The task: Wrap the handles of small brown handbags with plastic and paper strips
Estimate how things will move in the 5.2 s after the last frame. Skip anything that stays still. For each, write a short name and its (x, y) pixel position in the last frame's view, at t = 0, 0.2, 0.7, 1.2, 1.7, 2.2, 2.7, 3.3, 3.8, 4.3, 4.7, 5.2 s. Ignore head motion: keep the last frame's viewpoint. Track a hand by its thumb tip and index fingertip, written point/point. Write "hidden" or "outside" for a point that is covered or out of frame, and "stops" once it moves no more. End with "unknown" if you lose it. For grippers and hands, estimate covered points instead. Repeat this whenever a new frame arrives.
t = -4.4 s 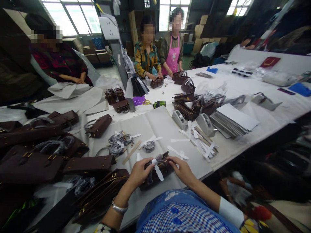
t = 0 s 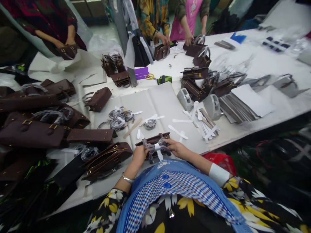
left hand: (149, 149)/(150, 146) (150, 150)/(153, 147) (153, 150)/(158, 145) (154, 149)/(158, 148) (152, 146)/(159, 138) (155, 146)/(159, 140) (154, 146)/(158, 142) (154, 147)/(158, 142) (138, 147)/(139, 144) (140, 146)/(141, 147) (141, 146)/(141, 146) (138, 148)/(139, 147)
right hand: (170, 149)/(164, 151) (170, 151)/(164, 152) (169, 153)/(163, 153) (167, 151)/(163, 150) (167, 148)/(162, 147) (166, 149)/(164, 147) (166, 148)/(165, 148) (166, 147)/(163, 146) (167, 142)/(162, 144) (163, 146)/(156, 140) (163, 145)/(156, 138) (162, 151)/(156, 149)

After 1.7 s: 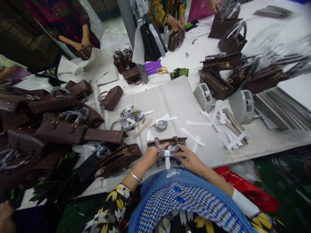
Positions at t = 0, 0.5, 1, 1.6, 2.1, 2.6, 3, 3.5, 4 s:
left hand: (161, 153)/(168, 145) (164, 153)/(169, 147) (163, 152)/(167, 148) (162, 153)/(168, 149) (146, 152)/(147, 148) (149, 150)/(150, 150) (149, 151)/(149, 151) (146, 152)/(147, 151) (147, 148)/(148, 149)
right hand: (177, 157)/(172, 155) (176, 158)/(174, 155) (176, 157)/(175, 157) (176, 157)/(173, 154) (177, 151)/(171, 152) (172, 154)/(165, 147) (173, 154)/(166, 145) (172, 160)/(165, 156) (171, 156)/(159, 145)

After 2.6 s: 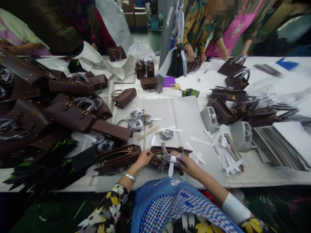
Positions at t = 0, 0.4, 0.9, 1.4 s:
right hand: (177, 163)/(171, 155) (178, 163)/(173, 153) (176, 169)/(169, 164) (176, 165)/(167, 151)

